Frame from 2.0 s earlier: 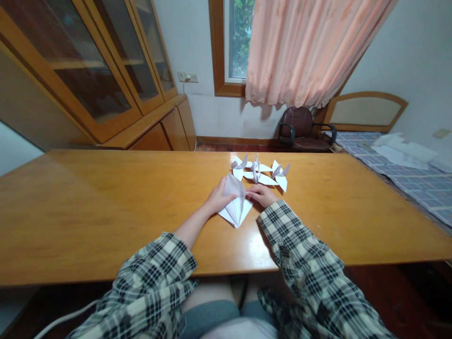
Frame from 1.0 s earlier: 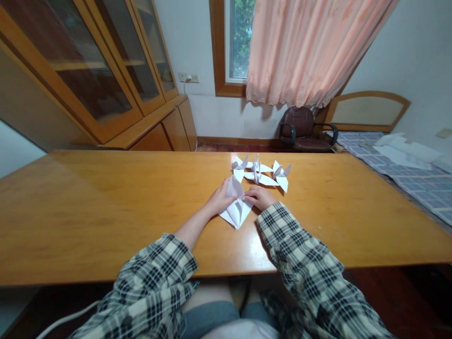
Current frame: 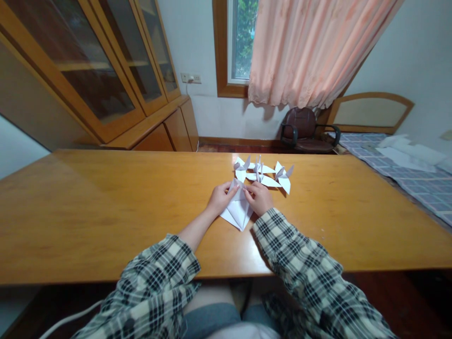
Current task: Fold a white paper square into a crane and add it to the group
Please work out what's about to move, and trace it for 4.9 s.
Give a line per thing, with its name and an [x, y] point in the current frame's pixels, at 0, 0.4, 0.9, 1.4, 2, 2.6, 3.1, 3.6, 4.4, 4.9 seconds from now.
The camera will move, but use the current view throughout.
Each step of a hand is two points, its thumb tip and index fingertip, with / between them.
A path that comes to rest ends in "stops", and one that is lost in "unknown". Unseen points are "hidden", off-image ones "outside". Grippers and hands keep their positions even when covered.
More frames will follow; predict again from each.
left hand: [238, 187]/[240, 190] [237, 185]/[238, 188] [236, 183]/[239, 183] [232, 179]/[240, 179] [235, 180]/[240, 180] [234, 180]/[239, 183] [236, 182]/[242, 185] [235, 182]/[241, 185] [235, 180]/[236, 182] [232, 178]/[238, 180]
right hand: [244, 189]/[242, 191] [244, 191]/[239, 183] [240, 194]/[236, 182] [237, 196]/[232, 183] [234, 198]/[232, 183] [247, 185]/[242, 187] [240, 193]/[239, 199] [237, 196]/[239, 202] stops

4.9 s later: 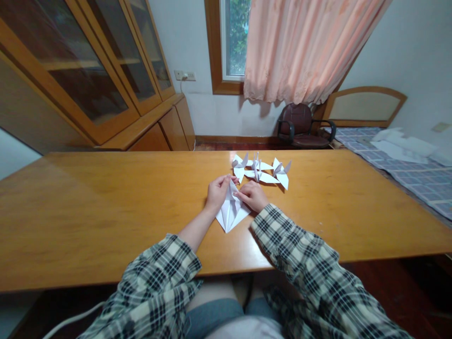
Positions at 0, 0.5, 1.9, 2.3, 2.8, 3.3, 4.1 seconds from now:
partly folded white origami paper: [232, 207] [237, 204] stops
left hand: [230, 175]/[236, 178] [237, 188]/[236, 190] [232, 183]/[231, 186] [232, 183]/[231, 187] [233, 184]/[234, 185] [238, 189]/[237, 185] [236, 187]/[236, 187]
right hand: [233, 194]/[237, 198] [242, 186]/[247, 198] [242, 191]/[243, 195] [241, 192]/[245, 196] [243, 190]/[243, 189] stops

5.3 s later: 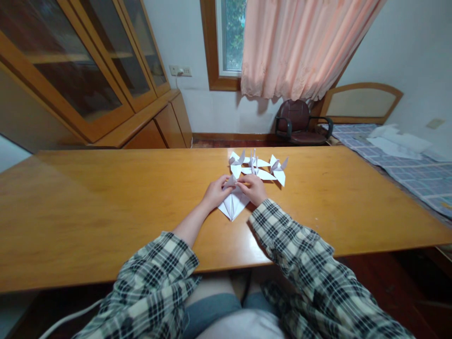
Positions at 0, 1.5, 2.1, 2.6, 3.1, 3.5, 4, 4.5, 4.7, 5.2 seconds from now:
left hand: [234, 188]/[235, 181] [230, 189]/[232, 182] [230, 189]/[230, 176] [230, 198]/[226, 177] [235, 210]/[224, 174] [229, 198]/[217, 172] [224, 191]/[222, 170] [226, 190]/[233, 182] [232, 196]/[231, 183] [234, 199]/[233, 184]
right hand: [236, 183]/[235, 183] [236, 195]/[239, 180] [237, 208]/[240, 181] [236, 197]/[239, 183] stops

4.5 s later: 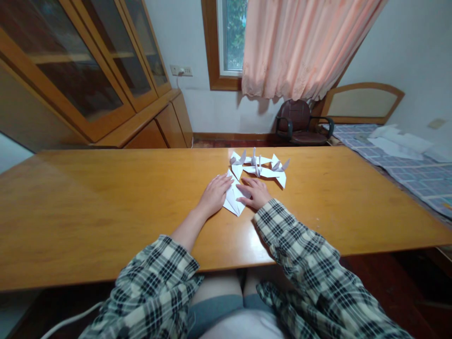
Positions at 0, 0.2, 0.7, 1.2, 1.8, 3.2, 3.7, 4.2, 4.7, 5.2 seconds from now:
partly folded white origami paper: [234, 195] [235, 194] [235, 194] [235, 195] [238, 187] [240, 191] [242, 195] [244, 204] stops
left hand: [228, 190]/[235, 182] [233, 196]/[233, 183] [236, 199]/[235, 184] [231, 196]/[237, 188] [230, 185]/[240, 182] [243, 198]/[243, 189] [243, 199]/[244, 194] [241, 204]/[241, 198] [243, 211]/[241, 204] [241, 211]/[243, 203]
right hand: [237, 200]/[237, 186] [238, 199]/[237, 185] [237, 198]/[234, 187] [254, 200]/[243, 192] [251, 184]/[247, 185] [246, 191]/[251, 186] [248, 190]/[251, 179] [247, 196]/[247, 184] [254, 188]/[253, 187] [262, 194]/[254, 195]

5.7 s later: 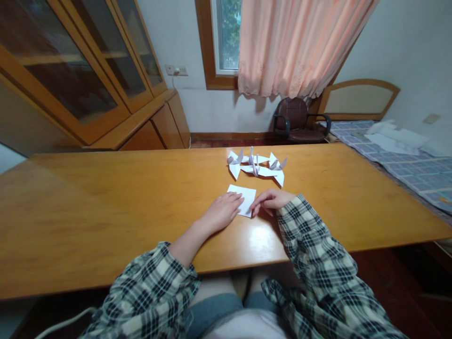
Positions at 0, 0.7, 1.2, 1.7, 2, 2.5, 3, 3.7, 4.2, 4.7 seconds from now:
left hand: [240, 210]/[246, 201] [230, 206]/[237, 209] [231, 204]/[239, 200] [232, 205]/[237, 194] [235, 209]/[239, 196] [241, 220]/[246, 200] [243, 221]/[243, 194] [241, 222]/[240, 188] [240, 222]/[242, 206] [244, 213]/[242, 208]
right hand: [264, 206]/[251, 210] [245, 202]/[251, 202] [253, 202]/[245, 197] [250, 201]/[243, 200] [247, 201]/[243, 200] [246, 197]/[247, 198] [244, 193]/[246, 194] [241, 194]/[243, 195] stops

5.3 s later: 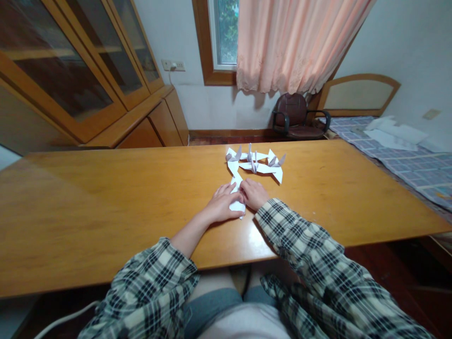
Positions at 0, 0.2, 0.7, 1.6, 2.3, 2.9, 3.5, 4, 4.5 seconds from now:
left hand: [243, 217]/[241, 205] [243, 224]/[240, 205] [246, 218]/[239, 203] [247, 218]/[241, 193] [247, 218]/[241, 191] [246, 218]/[241, 190] [221, 208]/[229, 196] [223, 199]/[230, 198] [226, 201]/[229, 200]
right hand: [238, 194]/[241, 192] [239, 192]/[241, 192] [241, 194]/[243, 188] [245, 192]/[250, 185] [247, 187]/[249, 184] [245, 188]/[249, 184] [242, 192]/[241, 189] [241, 193]/[241, 191] [240, 193]/[239, 193]

